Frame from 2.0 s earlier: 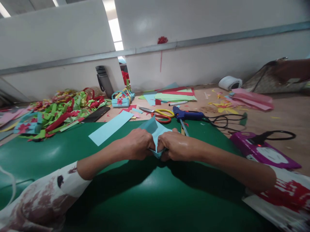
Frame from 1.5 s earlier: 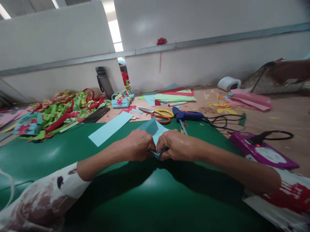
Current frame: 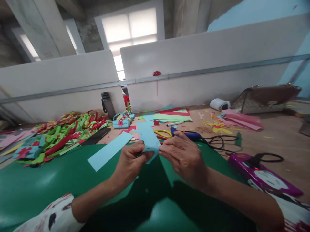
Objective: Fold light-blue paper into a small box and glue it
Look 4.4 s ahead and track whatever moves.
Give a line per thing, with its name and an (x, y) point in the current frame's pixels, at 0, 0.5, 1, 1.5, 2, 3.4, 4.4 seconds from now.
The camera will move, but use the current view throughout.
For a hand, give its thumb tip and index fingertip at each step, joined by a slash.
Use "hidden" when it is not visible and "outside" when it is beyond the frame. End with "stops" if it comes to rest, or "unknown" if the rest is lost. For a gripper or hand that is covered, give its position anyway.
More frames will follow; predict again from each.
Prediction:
light-blue folded paper box: (149, 140) (150, 145) (150, 143) (150, 143) (151, 143) (149, 140) (151, 149)
left hand: (153, 153)/(149, 161) (152, 152)/(146, 161) (156, 155)/(150, 159) (153, 153)/(160, 153) (154, 158)/(155, 163) (152, 158)/(153, 164) (147, 153)/(143, 150)
right hand: (161, 150)/(159, 151) (161, 152)/(160, 154) (165, 155)/(159, 156) (165, 155)/(161, 158) (164, 156)/(160, 160) (165, 155)/(161, 160) (165, 142)/(166, 146)

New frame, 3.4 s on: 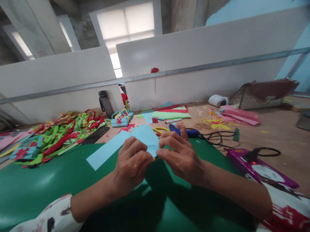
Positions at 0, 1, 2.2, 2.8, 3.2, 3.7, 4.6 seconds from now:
light-blue folded paper box: (147, 138) (149, 146) (154, 153) (153, 151) (157, 145) (151, 151) (157, 148)
left hand: (150, 156)/(151, 161) (145, 151)/(141, 148) (147, 167)/(147, 172) (149, 165)/(147, 174) (149, 164)/(150, 171) (140, 166)/(141, 175) (145, 169)/(147, 176)
right hand: (163, 152)/(159, 157) (163, 139)/(164, 143) (172, 155)/(169, 160) (169, 165)/(169, 175) (161, 164)/(160, 171) (166, 158)/(169, 169) (164, 162)/(166, 170)

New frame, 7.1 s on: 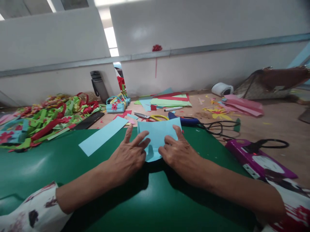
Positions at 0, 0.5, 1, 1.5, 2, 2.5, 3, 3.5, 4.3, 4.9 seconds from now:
light-blue folded paper box: (156, 138) (150, 148) (147, 145) (149, 148) (151, 147) stops
left hand: (145, 156)/(141, 158) (136, 154)/(135, 160) (141, 163)/(138, 167) (136, 163)/(135, 164) (146, 156)/(150, 146) (139, 158)/(149, 150) (141, 156)/(149, 152) (160, 175)/(154, 173) (172, 203)/(160, 172) (171, 207)/(161, 178)
right hand: (167, 150)/(166, 156) (169, 150)/(166, 157) (164, 160)/(156, 155) (160, 161)/(164, 165) (158, 158)/(155, 151) (161, 158)/(165, 160) (161, 161)/(163, 158) (162, 162)/(160, 155) (174, 175)/(173, 174) (168, 162)/(170, 169)

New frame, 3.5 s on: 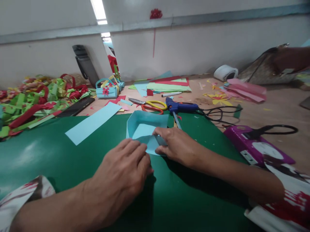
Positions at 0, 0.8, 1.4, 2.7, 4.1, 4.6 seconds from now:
left hand: (155, 164)/(148, 161) (167, 191)/(155, 159) (165, 194)/(156, 165) (164, 197)/(153, 169) (166, 198)/(159, 165) (165, 194)/(159, 164)
right hand: (158, 150)/(156, 142) (170, 163)/(168, 161) (165, 150)/(166, 156) (162, 150)/(165, 156) (166, 148)/(164, 148) (174, 167)/(169, 165)

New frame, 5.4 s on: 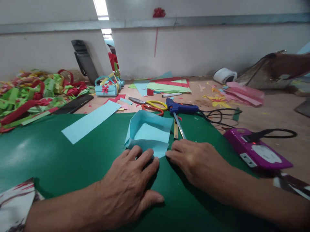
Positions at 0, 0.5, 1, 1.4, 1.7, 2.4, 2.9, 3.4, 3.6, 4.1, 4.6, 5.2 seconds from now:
light-blue folded paper box: (148, 133) (149, 134) (149, 134) (151, 133) (151, 131) (141, 134) (141, 134) (141, 135) (144, 135) (146, 138) stops
left hand: (166, 200)/(158, 167) (165, 199)/(156, 170) (166, 199)/(156, 171) (156, 165)/(156, 164) (151, 161)/(150, 163) (117, 144)/(124, 149) (145, 166)/(147, 161) (142, 157)/(148, 154) (143, 145)/(146, 127) (145, 146)/(148, 132) (143, 147)/(148, 134) (141, 148)/(149, 140)
right hand: (173, 159)/(171, 163) (164, 148)/(165, 151) (164, 151)/(166, 153) (177, 128)/(181, 136) (181, 122)/(179, 126) (167, 149)/(153, 151) (160, 152)/(151, 153) (165, 144)/(156, 148) (163, 148)/(154, 152) (168, 143)/(159, 148) (165, 151)/(153, 151) (165, 149)/(157, 151)

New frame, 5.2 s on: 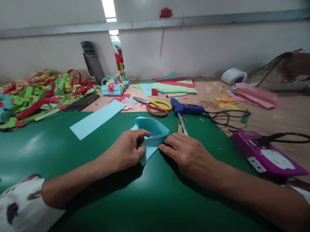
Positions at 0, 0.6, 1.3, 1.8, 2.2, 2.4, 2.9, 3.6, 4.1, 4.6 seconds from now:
light-blue folded paper box: (150, 137) (150, 138) (149, 138) (145, 137) (145, 135) (143, 134) stops
left hand: (144, 146)/(152, 139) (146, 146)/(141, 149) (145, 147)/(147, 149) (141, 147)/(148, 138) (133, 140)/(141, 137) (134, 157)/(134, 163) (135, 160)/(134, 168) (138, 159)/(137, 168) (134, 163)/(133, 172) (133, 164)/(132, 174)
right hand: (168, 149)/(160, 151) (169, 149)/(161, 150) (166, 156)/(155, 153) (149, 165)/(149, 163) (147, 162)/(150, 163) (149, 155)/(148, 161) (146, 162)/(148, 164) (142, 156)/(145, 162) (146, 154)/(148, 162) (148, 154)/(151, 160)

